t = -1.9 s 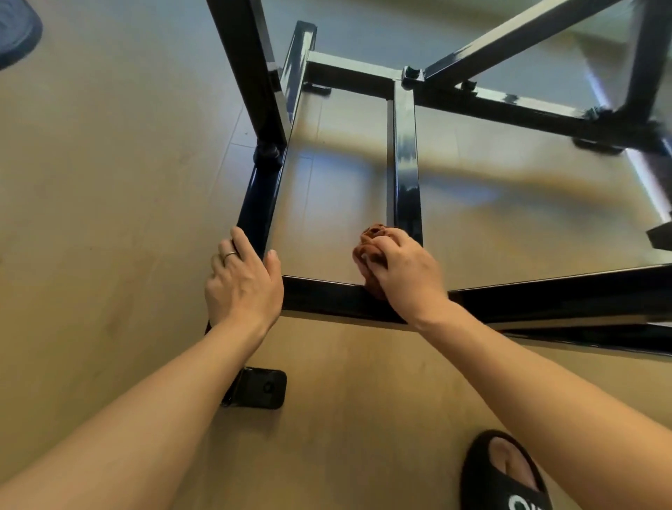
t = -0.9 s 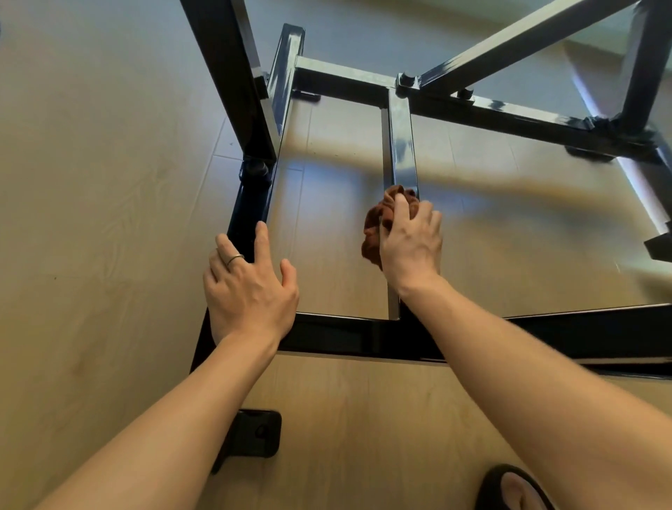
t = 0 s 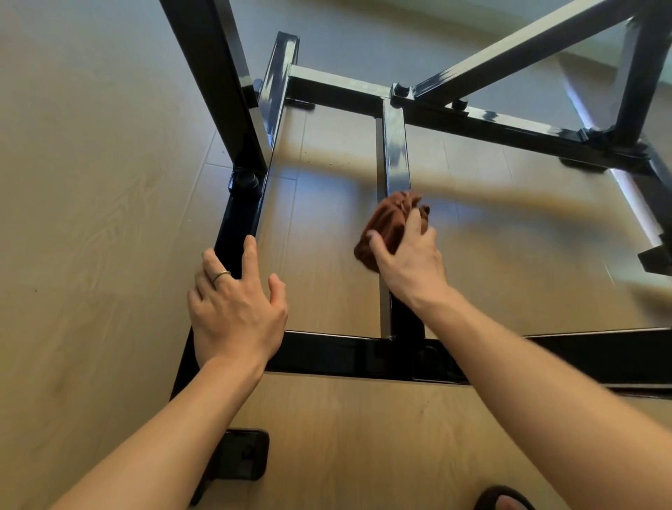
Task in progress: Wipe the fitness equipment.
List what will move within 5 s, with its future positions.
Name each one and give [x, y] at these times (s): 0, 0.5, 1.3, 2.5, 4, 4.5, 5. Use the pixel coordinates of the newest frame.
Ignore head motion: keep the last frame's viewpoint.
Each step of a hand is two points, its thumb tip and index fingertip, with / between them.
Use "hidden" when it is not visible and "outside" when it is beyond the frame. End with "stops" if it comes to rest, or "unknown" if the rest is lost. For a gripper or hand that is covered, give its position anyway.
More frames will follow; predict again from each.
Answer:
brown towel: [390, 227] [386, 165] [386, 151] [381, 156] [381, 270] [238, 326] [357, 341]
left hand: [267, 275]/[240, 237] [268, 276]/[240, 237] [268, 277]/[241, 240] [274, 283]/[242, 243] [242, 267]/[214, 228] [201, 324]/[205, 291] [226, 393]/[191, 314]
right hand: [373, 234]/[412, 207] [375, 168]/[411, 146] [378, 158]/[406, 140] [375, 162]/[398, 138] [372, 282]/[396, 241] [231, 361]/[238, 316] [352, 374]/[373, 332]

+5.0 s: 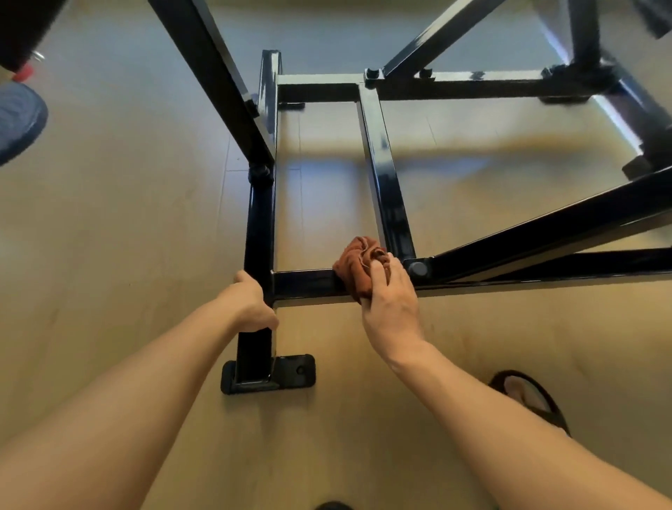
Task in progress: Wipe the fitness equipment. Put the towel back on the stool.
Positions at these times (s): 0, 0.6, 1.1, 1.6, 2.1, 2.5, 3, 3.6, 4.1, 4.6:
brown towel: [361, 267] [376, 298] [633, 307] outside outside hidden hidden hidden hidden hidden
left hand: [275, 321]/[240, 273] [290, 330]/[266, 283] [609, 323]/[572, 264] outside outside unknown
right hand: [361, 290]/[373, 260] [375, 306]/[376, 283] [669, 259]/[655, 280] outside outside unknown

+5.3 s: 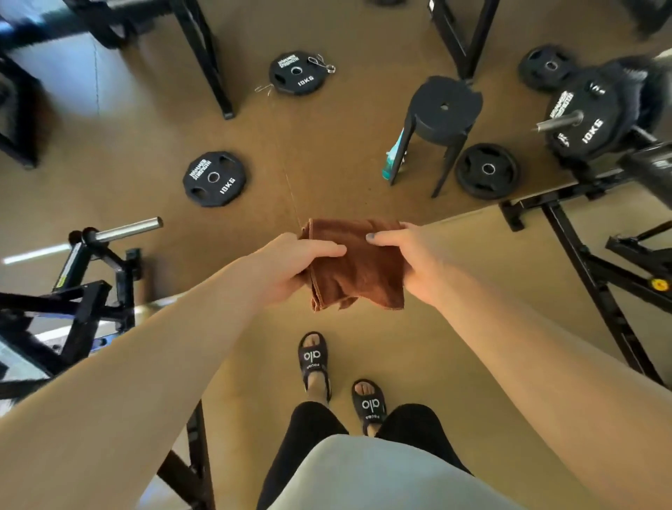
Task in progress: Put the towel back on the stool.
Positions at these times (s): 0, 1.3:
brown towel: [355, 264] [476, 76]
left hand: [347, 251]/[338, 245] [464, 66]/[456, 56]
right hand: [363, 242]/[365, 229] [492, 78]/[495, 64]

